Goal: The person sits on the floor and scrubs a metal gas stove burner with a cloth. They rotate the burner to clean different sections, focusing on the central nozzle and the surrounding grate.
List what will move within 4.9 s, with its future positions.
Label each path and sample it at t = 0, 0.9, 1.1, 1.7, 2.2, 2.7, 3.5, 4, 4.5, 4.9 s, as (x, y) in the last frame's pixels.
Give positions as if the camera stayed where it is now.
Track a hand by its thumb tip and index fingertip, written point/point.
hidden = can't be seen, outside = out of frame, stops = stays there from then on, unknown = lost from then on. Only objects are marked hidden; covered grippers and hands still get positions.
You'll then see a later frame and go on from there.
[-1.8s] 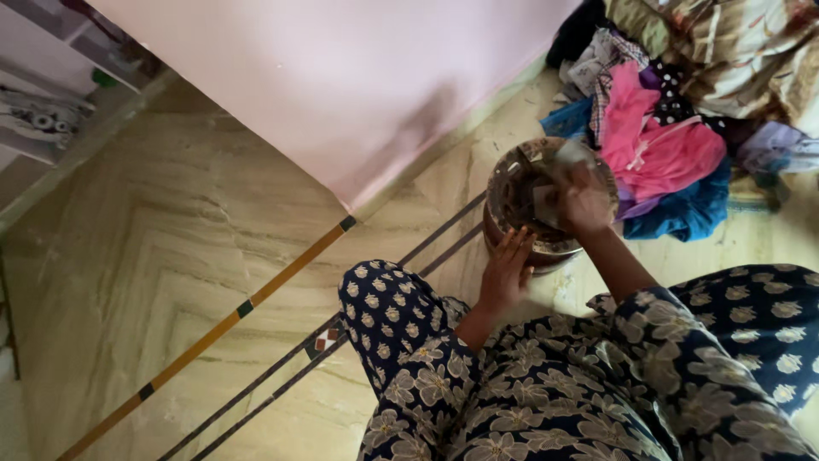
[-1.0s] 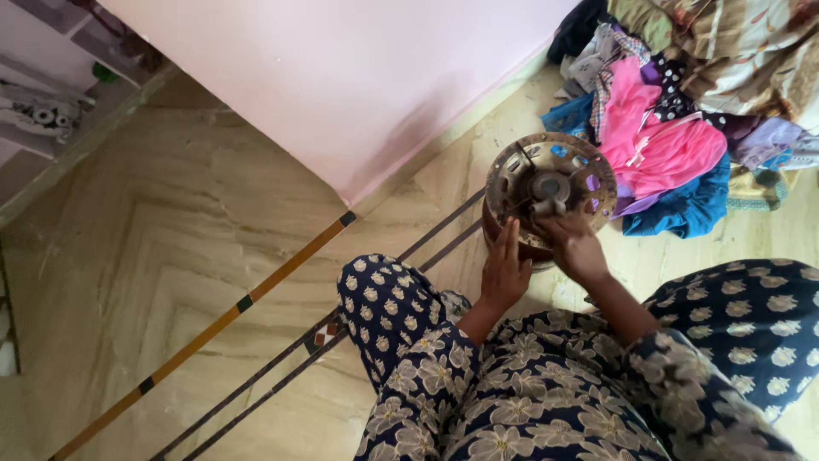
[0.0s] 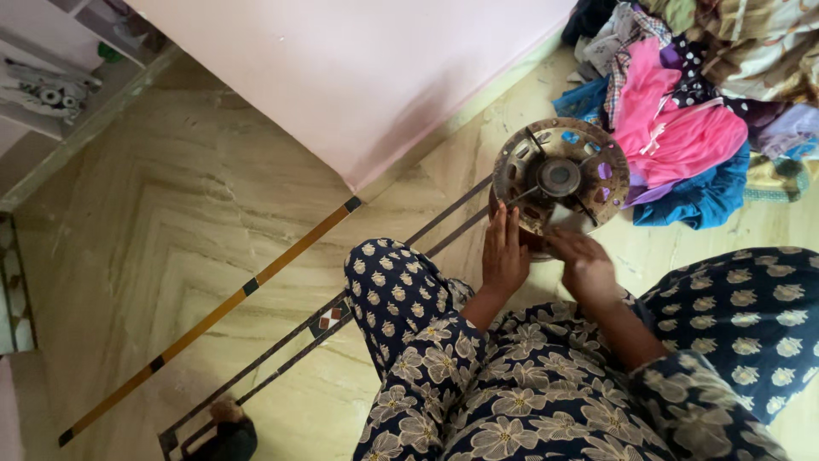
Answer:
small grey-brown cleaning cloth: (563, 224) (600, 209) (585, 250) (552, 180) (541, 201) (578, 205) (567, 213) (544, 235) (542, 217) (546, 213)
left hand: (523, 245)/(513, 208) (539, 250)/(540, 215) (537, 248)/(539, 215) (536, 246)/(528, 208) (535, 246)/(527, 211) (532, 254)/(532, 216) (537, 249)/(542, 221) (517, 226)/(512, 213) (531, 250)/(540, 223) (539, 241)/(554, 212)
right hand: (569, 252)/(550, 237) (597, 232)/(594, 210) (586, 265)/(582, 250) (539, 217)/(548, 190) (535, 216)/(543, 201) (581, 242)/(567, 226) (564, 242)/(553, 220) (561, 264)/(569, 228) (562, 239)/(552, 218) (563, 232)/(560, 217)

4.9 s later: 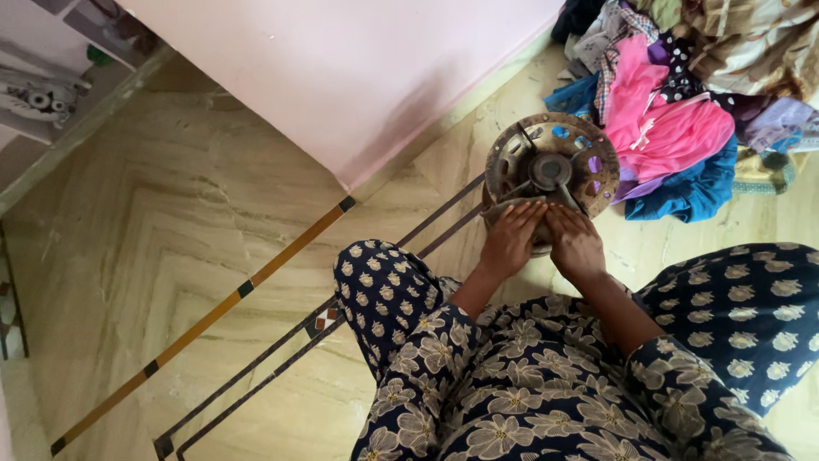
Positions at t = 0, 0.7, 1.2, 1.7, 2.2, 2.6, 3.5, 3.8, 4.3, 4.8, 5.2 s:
small grey-brown cleaning cloth: (535, 205) (548, 244) (537, 198) (541, 221) (538, 192) (539, 201) (617, 191) (585, 189) (585, 163) (568, 194) (616, 192)
left hand: (529, 233)/(542, 204) (534, 239)/(550, 223) (532, 222)/(539, 207) (527, 240)/(539, 227) (532, 215)/(547, 194) (530, 228)/(540, 212) (548, 202)/(539, 170) (549, 202)/(533, 167) (537, 206)/(536, 169) (538, 208)/(538, 171) (534, 205)/(542, 178)
right hand: (552, 224)/(549, 209) (564, 242)/(553, 231) (548, 237)/(548, 216) (556, 246)/(549, 233) (565, 219)/(556, 199) (560, 234)/(552, 216) (635, 200)/(649, 177) (593, 194)/(596, 176) (586, 166)/(590, 152) (567, 208)/(557, 199) (626, 197)/(602, 195)

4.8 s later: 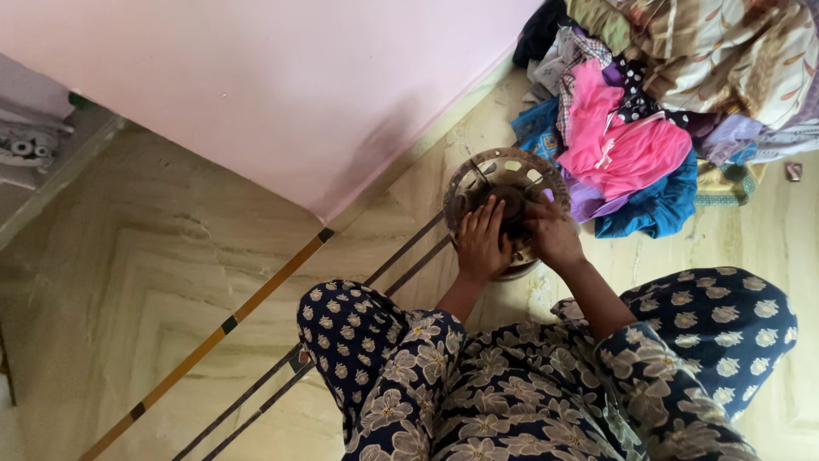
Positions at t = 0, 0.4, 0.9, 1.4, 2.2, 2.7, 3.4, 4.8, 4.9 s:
small grey-brown cleaning cloth: (534, 219) (576, 219) (551, 196) (545, 203) (569, 176) (581, 204) (519, 246) (469, 206) (471, 217)
left hand: (504, 236)/(500, 201) (500, 234)/(505, 207) (494, 232)/(500, 207) (495, 231)/(502, 206) (496, 235)/(503, 210) (499, 236)/(505, 211) (516, 273)/(491, 244) (460, 223)/(456, 194) (459, 234)/(459, 207)
right hand: (534, 233)/(524, 225) (585, 223)/(562, 222) (546, 207)/(550, 188) (542, 227)/(530, 209) (570, 190)/(571, 168) (579, 234)/(573, 206) (524, 263)/(532, 243) (509, 285)/(502, 246) (507, 283)/(502, 246)

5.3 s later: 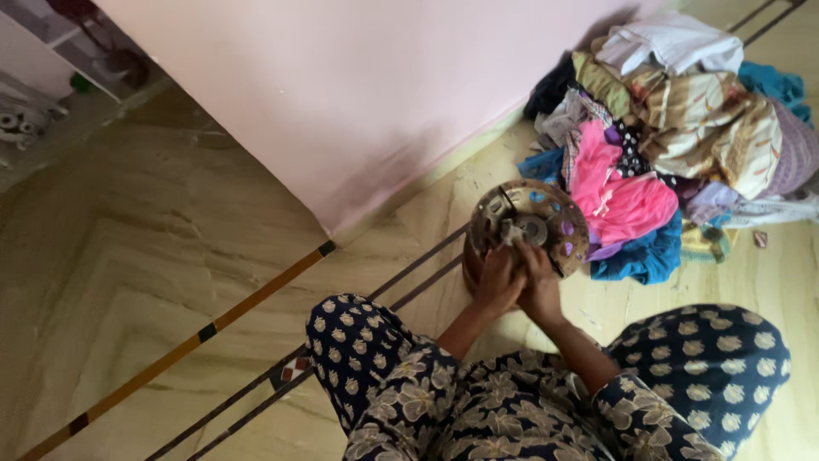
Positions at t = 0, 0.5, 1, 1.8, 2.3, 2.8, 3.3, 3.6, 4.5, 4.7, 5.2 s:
round metal gas stove burner: (527, 236) (527, 236) (527, 236) (527, 236) (514, 251) (522, 232) (515, 230) (520, 239) (502, 238) (510, 236) (516, 236)
small grey-brown cleaning cloth: (511, 236) (522, 190) (506, 196) (568, 292) (569, 289) (578, 252) (542, 285) (582, 254) (568, 234) (570, 214) (510, 218)
left hand: (526, 271)/(521, 249) (500, 247)/(498, 229) (493, 250)/(494, 233) (496, 245)/(498, 225) (481, 265)/(448, 251) (497, 261)/(494, 267) (474, 248)/(461, 245) (478, 261)/(456, 234) (471, 268)/(462, 268) (493, 287)/(480, 281) (491, 274)/(478, 251)
right hand: (511, 280)/(520, 240) (517, 206)/(508, 190) (514, 201)/(502, 189) (563, 283)/(565, 274) (582, 276)/(584, 264) (580, 250)/(574, 243) (554, 278)/(559, 266) (577, 262)/(596, 252) (557, 238)/(560, 238) (571, 219)/(578, 211) (514, 220)/(518, 205)

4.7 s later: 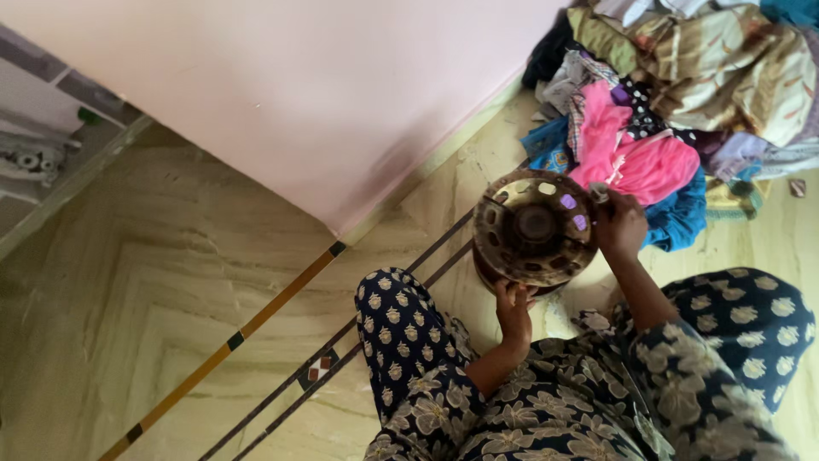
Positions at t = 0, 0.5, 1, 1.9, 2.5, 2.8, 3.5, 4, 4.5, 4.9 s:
small grey-brown cleaning cloth: (599, 197) (533, 208) (536, 231) (543, 226) (542, 225) (546, 230) (546, 220) (540, 222) (524, 221) (528, 222)
left hand: (519, 283)/(505, 275) (516, 272)/(500, 249) (520, 273)/(510, 251) (528, 279)/(523, 262) (528, 277)/(523, 260) (527, 276)/(522, 259) (545, 291)/(527, 261) stops
right hand: (601, 203)/(609, 192) (537, 211)/(540, 194) (536, 268)/(533, 229) (553, 218)/(548, 201) (546, 243)/(542, 233) (562, 244)/(555, 234) (547, 235)/(546, 208) (543, 242)/(536, 226) (526, 231)/(518, 214) (530, 247)/(519, 230)

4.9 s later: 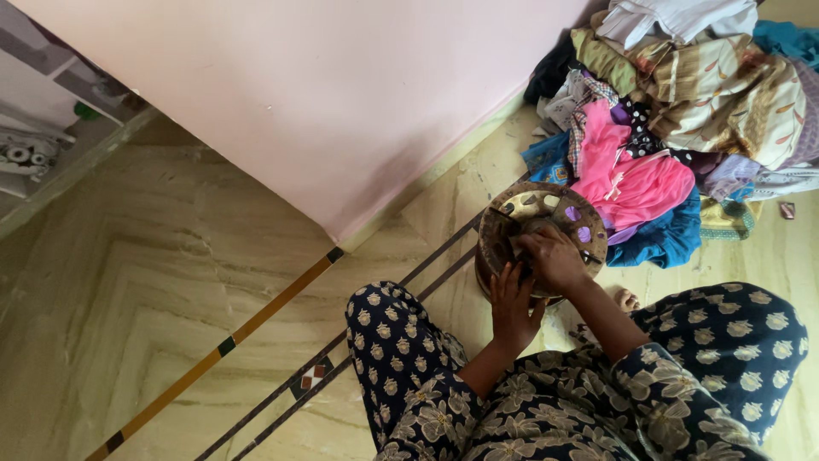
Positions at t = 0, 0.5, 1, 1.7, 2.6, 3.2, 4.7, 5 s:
small grey-brown cleaning cloth: (530, 233) (577, 240) (556, 272) (594, 285) (607, 272) (554, 271) (542, 230) (588, 196)
left hand: (545, 299)/(532, 274) (548, 298)/(529, 264) (545, 301)/(527, 266) (543, 302)/(534, 269) (543, 304)/(534, 271) (547, 301)/(529, 268) (524, 218)/(519, 214) (512, 232)/(495, 210)
right hand: (531, 258)/(521, 240) (570, 249)/(565, 236) (543, 297)/(541, 269) (587, 293)/(585, 287) (614, 278)/(616, 264) (556, 284)/(546, 272) (541, 247)/(551, 207) (584, 209)/(588, 184)

